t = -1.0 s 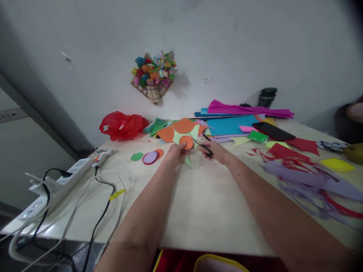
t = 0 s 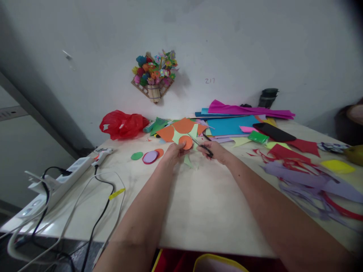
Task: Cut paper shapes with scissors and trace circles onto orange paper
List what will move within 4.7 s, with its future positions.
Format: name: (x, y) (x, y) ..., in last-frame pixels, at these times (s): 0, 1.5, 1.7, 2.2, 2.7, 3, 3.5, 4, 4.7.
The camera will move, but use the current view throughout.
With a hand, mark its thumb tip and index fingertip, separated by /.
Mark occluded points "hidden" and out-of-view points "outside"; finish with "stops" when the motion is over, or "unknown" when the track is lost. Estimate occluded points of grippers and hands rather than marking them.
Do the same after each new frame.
black-handled scissors: (202, 147) (204, 149) (205, 149) (205, 149) (205, 150) (206, 150) (207, 149) (206, 148) (210, 154)
orange paper circle template: (185, 142) (186, 145) (187, 146) (187, 146) (186, 146) (186, 147) (184, 145) (187, 147) (193, 149)
light green paper piece: (178, 136) (180, 138) (180, 138) (180, 138) (180, 139) (180, 139) (177, 137) (182, 139) (189, 141)
right hand: (197, 148)/(200, 151) (199, 153)/(200, 152) (199, 153)/(200, 152) (199, 152)/(200, 152) (200, 153)/(201, 153) (200, 154)/(200, 153) (205, 152)/(205, 154) (205, 154)/(209, 152) (200, 142)/(201, 134)

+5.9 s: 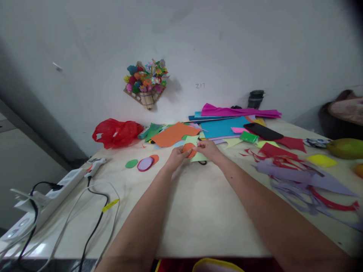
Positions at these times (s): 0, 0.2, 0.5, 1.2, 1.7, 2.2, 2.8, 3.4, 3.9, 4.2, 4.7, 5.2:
black-handled scissors: (202, 162) (202, 162) (197, 155) (200, 138) (193, 155) (193, 152) stops
orange paper circle template: (189, 150) (182, 147) (175, 145) (172, 144) (171, 143) (174, 144) (178, 145) stops
light green paper piece: (193, 142) (190, 145) (182, 141) (180, 140) (178, 139) (172, 135) (177, 135) stops
left hand: (193, 150)/(192, 152) (186, 146)/(186, 147) (178, 143)/(178, 143) (175, 142)/(175, 142) (173, 141)/(173, 142) (176, 142)/(177, 144) (181, 143)/(180, 145) stops
right hand: (191, 146)/(199, 150) (199, 142)/(200, 146) (201, 157)/(201, 154) (201, 142)/(201, 139) (195, 152)/(195, 158) (195, 148)/(194, 155) (190, 152)/(194, 153) (190, 150)/(191, 153) stops

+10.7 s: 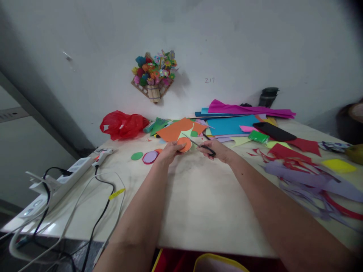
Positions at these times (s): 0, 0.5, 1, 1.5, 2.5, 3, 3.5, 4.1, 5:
black-handled scissors: (202, 147) (203, 147) (203, 147) (202, 148) (203, 150) (203, 150) (203, 150) (207, 148) (205, 155)
orange paper circle template: (184, 145) (185, 146) (186, 146) (184, 147) (184, 149) (183, 150) (184, 150) (176, 144) (192, 150)
light green paper piece: (187, 135) (188, 136) (189, 136) (190, 138) (193, 146) (195, 151) (196, 153) (179, 136) (197, 141)
left hand: (187, 144)/(187, 146) (188, 146)/(187, 148) (189, 146)/(188, 148) (186, 147)/(186, 150) (185, 150)/(185, 151) (185, 150)/(185, 152) (186, 151)/(186, 151) (180, 143)/(178, 145) (194, 149)/(195, 150)
right hand: (198, 149)/(198, 151) (198, 149)/(199, 152) (198, 149)/(198, 151) (198, 151)/(198, 152) (201, 153)/(199, 155) (203, 152)/(202, 154) (202, 154)/(201, 155) (205, 152)/(207, 155) (197, 143)/(200, 147)

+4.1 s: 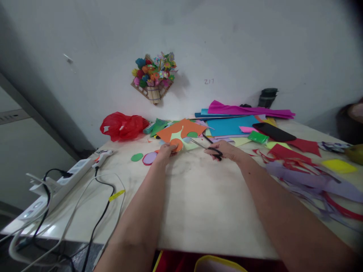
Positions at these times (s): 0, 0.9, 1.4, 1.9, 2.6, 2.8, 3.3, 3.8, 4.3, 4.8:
black-handled scissors: (207, 149) (205, 156) (205, 156) (205, 156) (203, 155) (203, 155) (206, 150) (208, 142) (206, 150) (205, 149)
orange paper circle template: (176, 145) (192, 151) (192, 147) (186, 145) (181, 142) (179, 142) (178, 142) (177, 142) (180, 142) (186, 143)
light green paper piece: (179, 137) (197, 142) (199, 140) (195, 138) (188, 136) (186, 135) (184, 135) (183, 135) (187, 134) (194, 137)
left hand: (179, 145)/(178, 146) (194, 150)/(195, 151) (195, 147)/(195, 149) (190, 144)/(189, 144) (184, 142)/(184, 142) (182, 141)/(182, 140) (181, 140)/(180, 140) (180, 140)/(179, 140) (182, 141)/(182, 140) (189, 144)/(189, 144)
right hand: (205, 153)/(207, 156) (197, 144)/(200, 148) (197, 145)/(205, 147) (201, 143)/(201, 145) (210, 159)/(209, 156) (208, 158)/(208, 155) (212, 154)/(210, 152) (207, 143)/(204, 146) (206, 146)/(203, 155) (203, 144)/(199, 152)

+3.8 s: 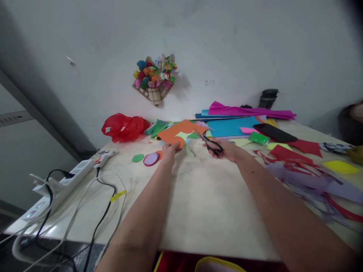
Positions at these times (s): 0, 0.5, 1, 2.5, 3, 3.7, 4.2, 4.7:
black-handled scissors: (208, 143) (207, 151) stops
orange paper circle template: (178, 143) (180, 143) (187, 144) (189, 145) (188, 145) (187, 146) stops
light green paper piece: (184, 136) (187, 135) (195, 138) (198, 139) (197, 139) (197, 140) (198, 143) (198, 147)
left hand: (180, 141)/(180, 141) (183, 142)/(183, 141) (189, 145)/(190, 145) (191, 145)/(191, 145) (190, 145)/(191, 145) (189, 146)/(190, 146) (188, 147)/(190, 146) (188, 148)/(189, 148)
right hand: (207, 144)/(204, 147) (206, 147)/(204, 156) (203, 145)/(200, 152) (200, 147)/(200, 153) (200, 148)/(199, 152) (199, 149)/(203, 154) (200, 150)/(204, 155) (203, 152)/(202, 154)

